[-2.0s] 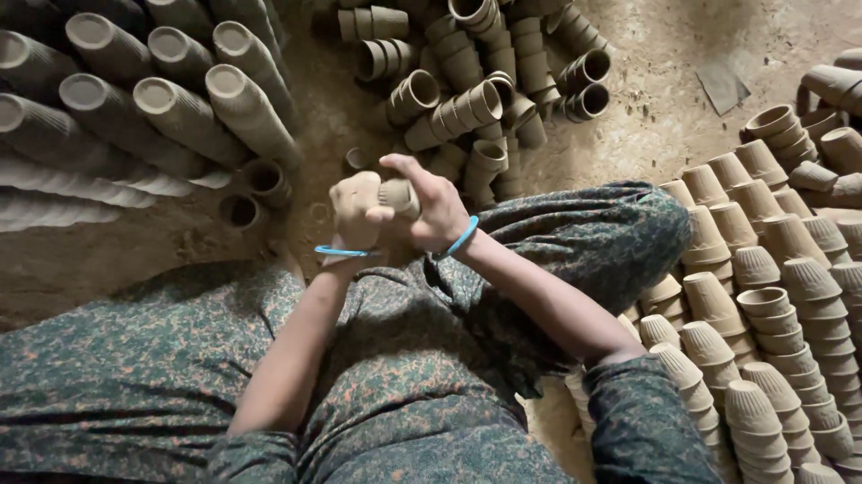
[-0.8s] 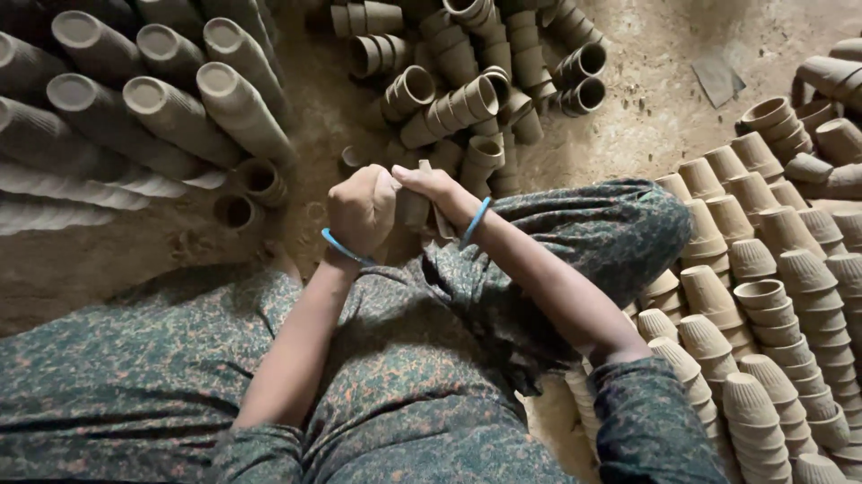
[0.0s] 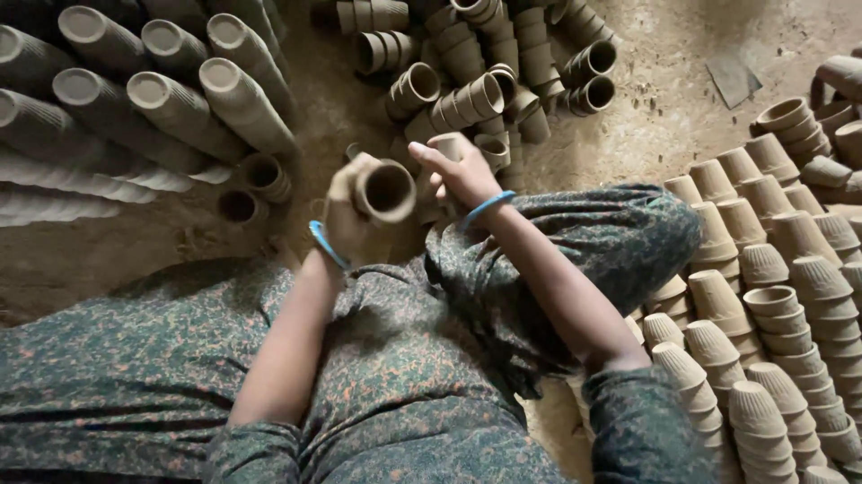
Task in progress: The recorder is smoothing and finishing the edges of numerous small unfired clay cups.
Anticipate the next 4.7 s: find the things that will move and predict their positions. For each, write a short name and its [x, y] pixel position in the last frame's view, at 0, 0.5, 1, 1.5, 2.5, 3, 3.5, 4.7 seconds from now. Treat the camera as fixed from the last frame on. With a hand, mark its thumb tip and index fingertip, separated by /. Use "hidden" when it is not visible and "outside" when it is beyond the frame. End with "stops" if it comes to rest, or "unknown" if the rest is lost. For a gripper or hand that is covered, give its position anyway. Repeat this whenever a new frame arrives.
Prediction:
sandpaper sheet: [446, 148] [456, 150] [446, 152] [480, 130] [380, 240] [411, 190] [420, 207] [426, 201]
ribbed clay cup: [384, 191] [360, 146] [361, 148] [360, 158] stops
ribbed clay cup: [238, 206] [238, 206] [238, 206] [230, 199] [360, 216] [375, 207] [381, 230] [394, 239]
left hand: [391, 193]/[382, 169] [367, 154]/[363, 129] [359, 157]/[365, 140] [260, 197]/[200, 190] [376, 181]/[390, 183] [384, 188]/[381, 188] [387, 193]/[381, 200] [393, 195]/[399, 190]
right hand: [418, 149]/[428, 150] [420, 157]/[441, 127] [408, 166]/[430, 128] [443, 135]/[457, 103] [359, 271]/[338, 199] [382, 197]/[380, 160] [393, 192]/[383, 175] [397, 194]/[390, 168]

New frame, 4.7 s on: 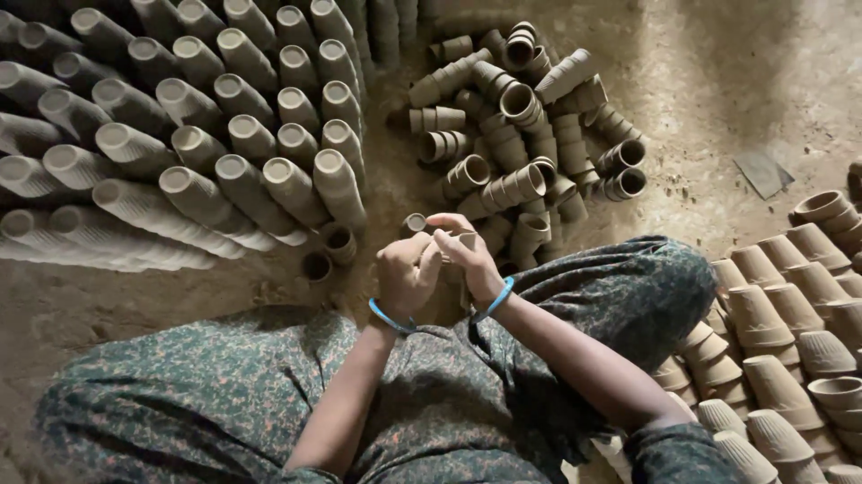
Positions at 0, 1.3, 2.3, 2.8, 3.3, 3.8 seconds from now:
sandpaper sheet: [465, 246] [462, 229] [519, 149] [509, 121] [496, 141] [515, 147]
ribbed clay cup: [442, 262] [442, 258] outside hidden hidden hidden
left hand: [437, 238]/[442, 235] [440, 247]/[446, 244] outside outside outside [414, 243]/[389, 199]
right hand: [440, 238]/[434, 218] [437, 227]/[429, 220] [484, 163]/[495, 122] [472, 133]/[489, 79] [465, 154]/[480, 100] [477, 157]/[502, 97]

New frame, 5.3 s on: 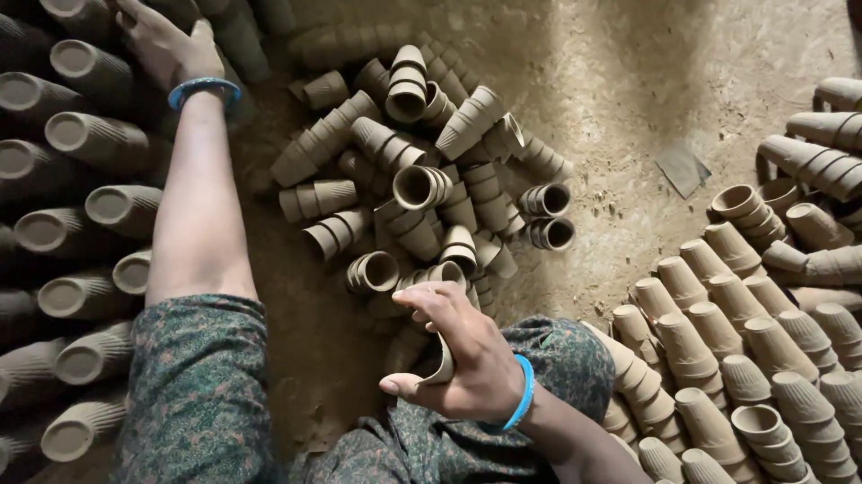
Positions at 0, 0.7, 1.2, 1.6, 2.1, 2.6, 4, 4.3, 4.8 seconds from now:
sandpaper sheet: [436, 360] [437, 361] [439, 354] [455, 375] [463, 380] [467, 375] [471, 390] [468, 401] outside
ribbed clay cup: [233, 395] [233, 395] [233, 395] [233, 395] [233, 395] [233, 395] [245, 370] [247, 429] [322, 476]
left hand: [198, 26]/outside [164, 23]/[168, 29] [154, 71]/[143, 63] [129, 257]/[115, 249] [157, 455]/[142, 447] outside [253, 387]/[252, 381] [224, 428]/[226, 412] [334, 468]/[354, 441]
right hand: [387, 390]/[400, 294] [386, 388]/[397, 294] [394, 373]/[411, 296] [411, 393]/[429, 325] [416, 393]/[438, 339] [423, 388]/[443, 333] [436, 401]/[452, 357] [430, 415]/[441, 365] outside

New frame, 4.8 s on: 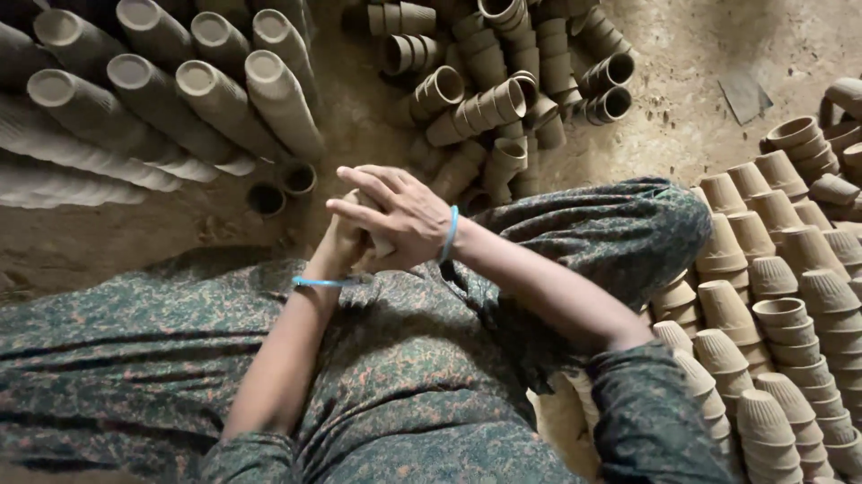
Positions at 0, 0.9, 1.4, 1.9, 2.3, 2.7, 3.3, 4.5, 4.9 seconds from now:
sandpaper sheet: [381, 242] [395, 227] [401, 228] [420, 195] [409, 186] [416, 187] [460, 158] [448, 154] [444, 165]
ribbed clay cup: [361, 215] [369, 213] [381, 210] [402, 185] [392, 184] [397, 210] [360, 184] [351, 179] [351, 179]
ribbed clay cup: [298, 177] [298, 177] [298, 177] [298, 177] [298, 177] [298, 177] [298, 177] hidden [281, 162]
left hand: [376, 200]/[392, 198] [378, 195]/[380, 189] [363, 178]/[365, 190] [391, 149]/[377, 165] [379, 174]/[380, 184] [379, 177]/[393, 188] [367, 190]/[353, 171] [325, 181]/[313, 166] [305, 173]/[270, 150]
right hand: [358, 269]/[332, 197] [366, 244]/[372, 171] [371, 181]/[369, 192] [395, 158]/[388, 158] [366, 187]/[381, 145] [393, 130]/[385, 152] [452, 101]/[445, 98] [431, 107]/[431, 97] [426, 120]/[426, 108]

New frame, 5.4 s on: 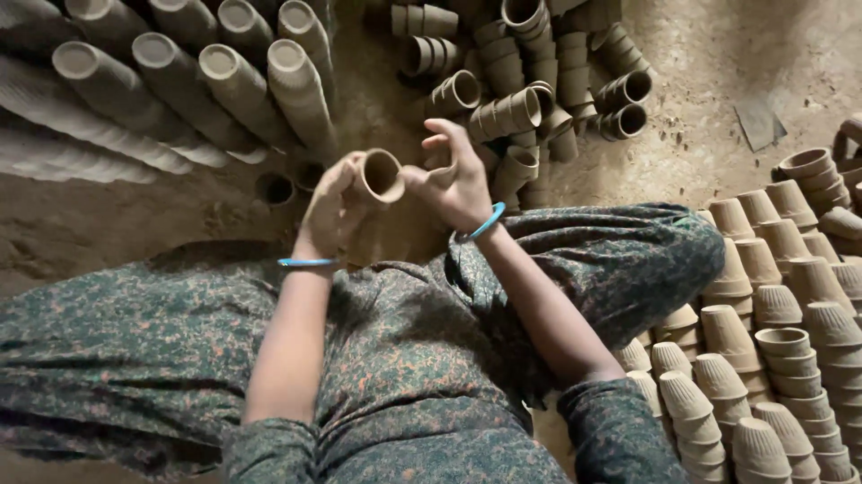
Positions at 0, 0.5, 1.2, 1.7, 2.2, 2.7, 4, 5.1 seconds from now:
sandpaper sheet: [439, 161] [418, 193] [431, 223] [431, 192] [429, 220] [425, 228] [420, 192] [465, 178]
ribbed clay cup: [377, 177] [402, 196] [419, 209] [417, 196] [414, 207] [409, 212] [408, 197] [363, 162]
left hand: [351, 164]/[374, 156] [401, 183]/[411, 187] [402, 178]/[396, 190] [401, 178]/[399, 189] [405, 192]/[403, 194] [410, 188]/[414, 190] [406, 191]/[406, 193] [359, 155]/[354, 146]
right hand: [403, 177]/[429, 124] [392, 182]/[395, 161] [411, 173]/[398, 180] [404, 189]/[404, 167] [391, 222]/[408, 167] [387, 226]/[411, 166] [390, 192]/[403, 155] [461, 123]/[453, 130]

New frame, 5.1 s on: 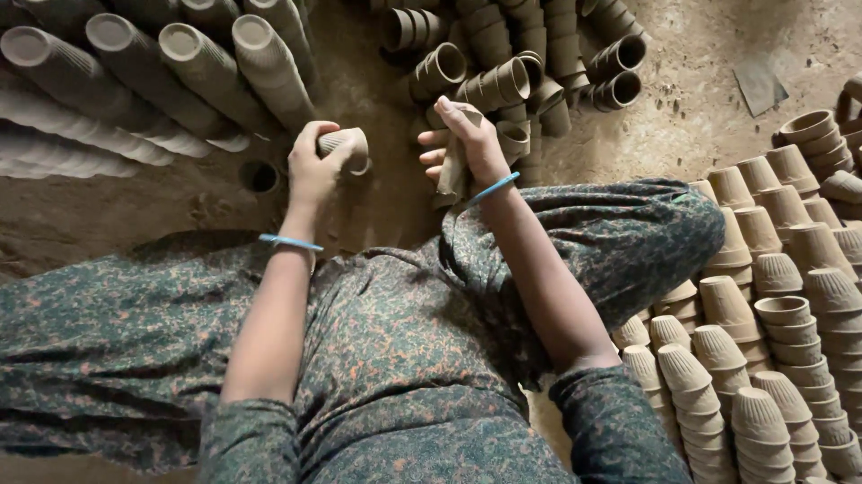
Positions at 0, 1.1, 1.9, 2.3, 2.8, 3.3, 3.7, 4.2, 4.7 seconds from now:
sandpaper sheet: [454, 159] [447, 169] [415, 142] [393, 123] [405, 130] [402, 132] [395, 144] [433, 99] [446, 117]
ribbed clay cup: [345, 147] [358, 160] [358, 160] [358, 160] hidden hidden hidden hidden hidden
ribbed clay cup: hidden [304, 161] [369, 155] [372, 111] [384, 116] [387, 133] [380, 132] [366, 129] [411, 168]
left hand: [343, 141]/[338, 131] [311, 175]/[311, 174] [366, 123]/[386, 132] [372, 109]/[358, 107] [367, 87]/[375, 94] [370, 99]/[371, 113] [381, 119]/[375, 132] [343, 88]/[375, 117] [402, 128]/[408, 144]
right hand: [447, 101]/[439, 109] [422, 132]/[420, 122] [355, 180]/[339, 108] [350, 134]/[343, 66] [374, 92]/[365, 64] [368, 100]/[359, 72] [347, 152]/[351, 70] [482, 17]/[383, 17] [478, 37]/[393, 20]

